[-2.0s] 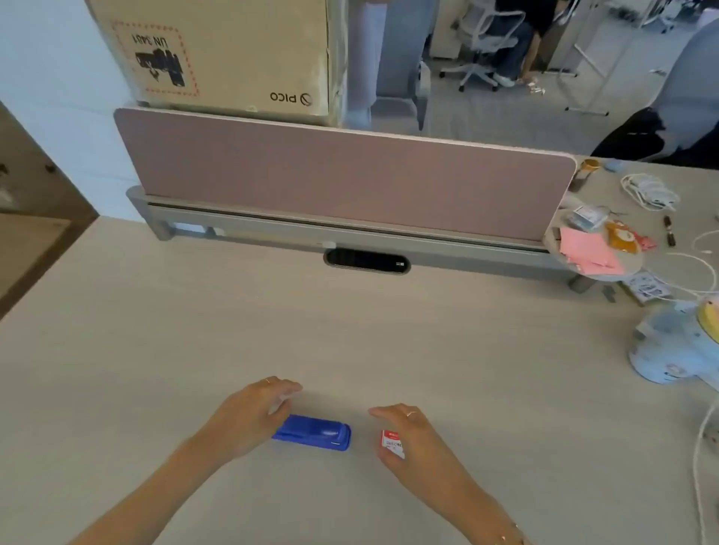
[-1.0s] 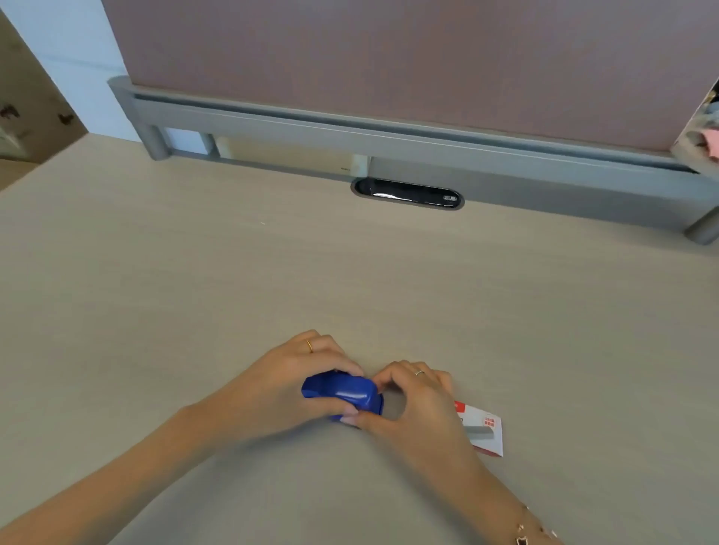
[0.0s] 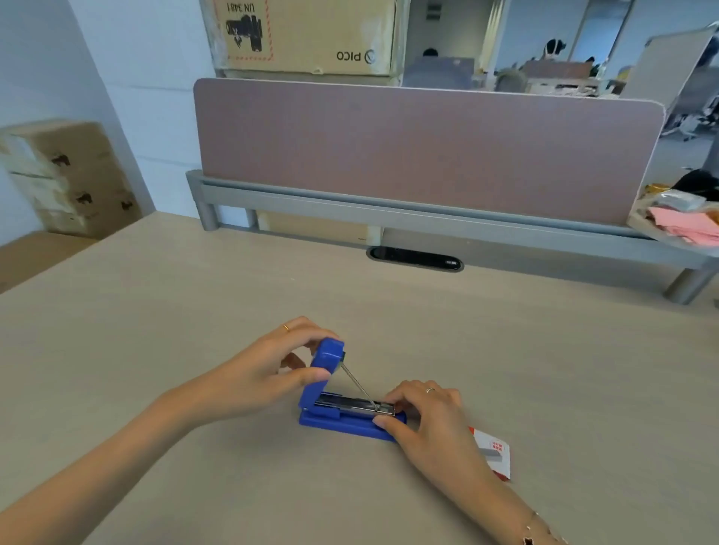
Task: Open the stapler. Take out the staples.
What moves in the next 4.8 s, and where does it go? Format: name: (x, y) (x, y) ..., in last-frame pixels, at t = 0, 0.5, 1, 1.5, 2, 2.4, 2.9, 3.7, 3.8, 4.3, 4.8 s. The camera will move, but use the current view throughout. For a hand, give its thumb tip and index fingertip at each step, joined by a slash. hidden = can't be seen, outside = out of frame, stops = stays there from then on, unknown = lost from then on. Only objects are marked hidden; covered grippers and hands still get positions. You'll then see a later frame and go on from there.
blue stapler: (343, 407) (310, 433) (318, 445) (332, 486) stops
red and white staple box: (491, 453) (491, 453) (491, 453) (476, 449) (473, 447) (471, 444) (471, 443) (470, 444) (470, 443) (470, 444) (440, 445)
left hand: (333, 368)/(345, 344) (247, 382)/(248, 364) (262, 411)/(267, 375) (441, 449)/(442, 398) (450, 459)/(446, 423) (433, 452)/(429, 423) (447, 438)/(446, 425) (450, 431)/(445, 427) (452, 430)/(443, 426) (445, 417)/(438, 422) (451, 405)/(437, 419)
right hand: (371, 416)/(382, 410) (372, 417)/(380, 411) (376, 418)/(380, 401) (472, 487)/(472, 420) (475, 471)/(471, 423) (480, 465)/(475, 419) (481, 463)/(475, 418) (479, 463)/(475, 422) (480, 465)/(475, 422) (475, 478)/(473, 418) (445, 432)/(449, 425)

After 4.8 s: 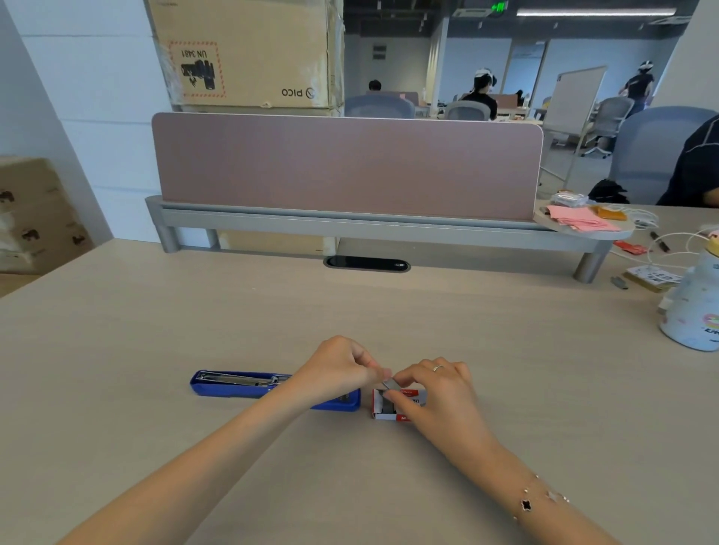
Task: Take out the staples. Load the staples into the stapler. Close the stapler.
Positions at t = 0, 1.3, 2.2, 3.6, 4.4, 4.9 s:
blue stapler: (273, 389) (273, 389) (273, 389) (275, 392) (303, 386) (306, 381)
strip of silver staples: (390, 384) (334, 372) (334, 381) hidden hidden hidden
left hand: (394, 370)/(383, 382) (329, 372)/(326, 367) (328, 384)/(333, 373) (268, 343)/(278, 326) (315, 380)/(329, 358) (309, 385)/(322, 367)
right hand: (388, 389)/(394, 387) (334, 371)/(337, 362) (334, 384)/(334, 381) (339, 400)/(344, 383) (332, 390)/(343, 356) (337, 372)/(337, 362)

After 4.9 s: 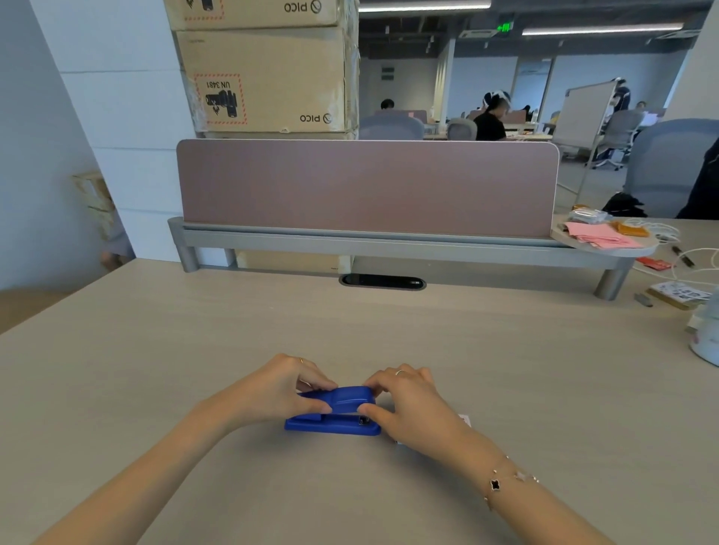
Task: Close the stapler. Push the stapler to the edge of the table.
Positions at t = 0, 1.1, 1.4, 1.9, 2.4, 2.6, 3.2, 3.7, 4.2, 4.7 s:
blue stapler: (337, 410) (332, 412) (331, 411) (333, 410) (359, 363) (371, 346) (392, 301) (395, 286) stops
left hand: (329, 407)/(341, 389) (314, 409)/(326, 381) (294, 420)/(305, 398) (301, 417)/(306, 406) (331, 367)/(338, 358) (345, 350)/(349, 343) (372, 304)/(373, 301) (375, 291)/(377, 286) (375, 291)/(379, 285) (375, 290)/(373, 281)
right hand: (358, 395)/(357, 384) (357, 413)/(363, 385) (353, 439)/(371, 423) (360, 427)/(378, 420) (384, 374)/(386, 358) (393, 356)/(396, 345) (410, 308)/(409, 299) (412, 295)/(412, 287) stops

